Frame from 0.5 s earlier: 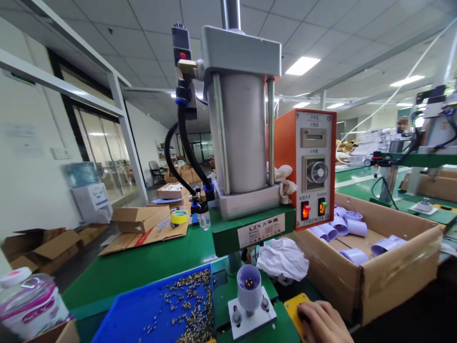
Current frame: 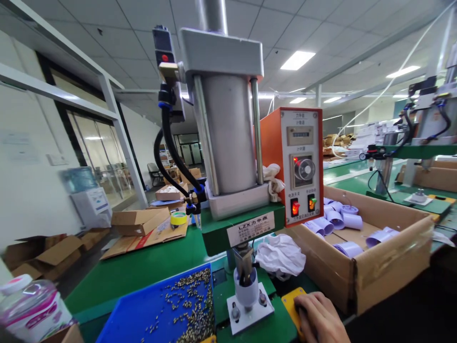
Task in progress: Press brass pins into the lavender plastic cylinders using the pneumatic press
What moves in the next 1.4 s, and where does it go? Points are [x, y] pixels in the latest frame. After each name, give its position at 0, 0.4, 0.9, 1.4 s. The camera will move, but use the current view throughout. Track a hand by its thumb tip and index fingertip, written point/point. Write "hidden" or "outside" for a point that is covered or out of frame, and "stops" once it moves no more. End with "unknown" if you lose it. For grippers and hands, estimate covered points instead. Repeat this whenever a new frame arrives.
right hand: [302, 311]/[295, 304] [298, 275]/[294, 275] [300, 278]/[296, 279] [301, 278]/[296, 279]

